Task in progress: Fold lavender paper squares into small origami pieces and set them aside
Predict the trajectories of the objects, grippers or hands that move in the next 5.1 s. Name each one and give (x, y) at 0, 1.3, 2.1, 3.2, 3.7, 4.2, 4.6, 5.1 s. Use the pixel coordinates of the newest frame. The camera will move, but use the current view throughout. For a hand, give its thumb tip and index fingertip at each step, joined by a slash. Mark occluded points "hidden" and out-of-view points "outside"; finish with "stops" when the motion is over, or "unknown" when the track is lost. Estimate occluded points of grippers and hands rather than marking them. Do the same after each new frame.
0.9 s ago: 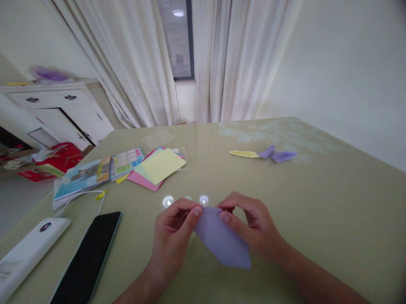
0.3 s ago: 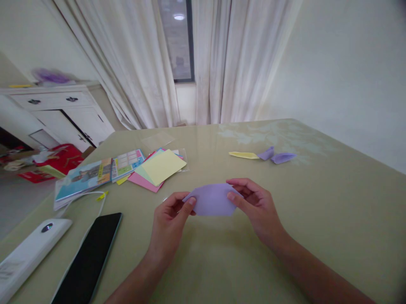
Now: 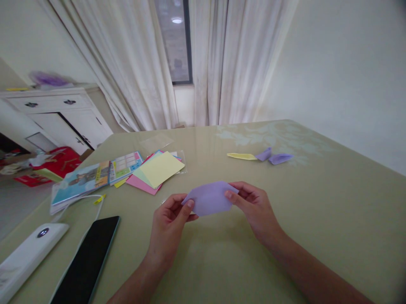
folded lavender paper sheet: (211, 198) (212, 203) (211, 199) (209, 199) (213, 205) (211, 204) (212, 204) (213, 209)
left hand: (196, 200)/(192, 198) (198, 201)/(202, 201) (209, 211)/(208, 212) (208, 208)/(209, 212) (201, 203)/(208, 214) (202, 202)/(202, 217) (197, 199)/(203, 214) (199, 201)/(203, 216)
right hand: (224, 191)/(223, 190) (225, 190)/(225, 189) (228, 189)/(229, 190) (237, 190)/(241, 216) (227, 192)/(232, 213) (224, 191)/(226, 211) (229, 190)/(228, 211) (224, 193)/(235, 211)

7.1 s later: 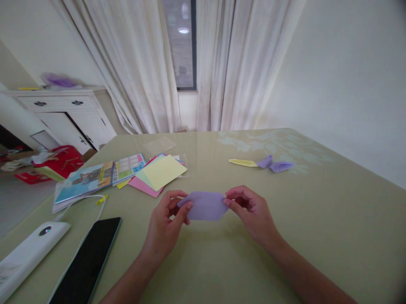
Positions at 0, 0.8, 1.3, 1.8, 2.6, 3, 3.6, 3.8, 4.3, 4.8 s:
folded lavender paper sheet: (206, 205) (207, 199) (211, 198) (210, 200) (204, 201) (204, 204) (208, 203) (210, 200) (208, 200) (209, 203)
left hand: (190, 201)/(185, 198) (190, 201)/(183, 205) (192, 202)/(186, 202) (195, 204)/(194, 201) (187, 196)/(180, 197) (186, 201)/(195, 194) (197, 217)/(198, 211) (191, 204)/(196, 202) (189, 204)/(193, 205) (193, 206)/(195, 209)
right hand: (224, 199)/(226, 197) (229, 195)/(229, 194) (228, 196)/(230, 197) (230, 197)/(230, 202) (224, 205)/(222, 205) (223, 211)/(219, 212) (229, 205)/(228, 212) (229, 205)/(227, 211) stops

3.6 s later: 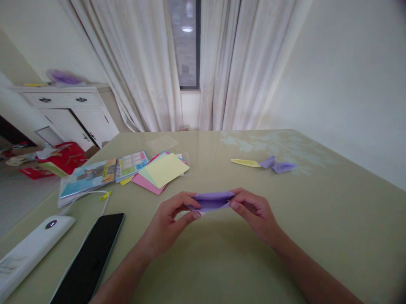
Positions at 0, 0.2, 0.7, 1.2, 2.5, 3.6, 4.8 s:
folded lavender paper sheet: (211, 201) (212, 198) (211, 198) (212, 202) (211, 200) (210, 203) (209, 210)
left hand: (200, 215)/(200, 209) (193, 201)/(199, 200) (191, 202)/(196, 203) (196, 204)/(198, 207) (196, 205)/(199, 201) (201, 217)/(205, 210) (209, 219)/(208, 214)
right hand: (231, 203)/(230, 210) (231, 204)/(230, 210) (230, 202)/(227, 206) (230, 204)/(228, 208) (225, 203)/(232, 208) (226, 201)/(221, 204) (218, 218)/(211, 207)

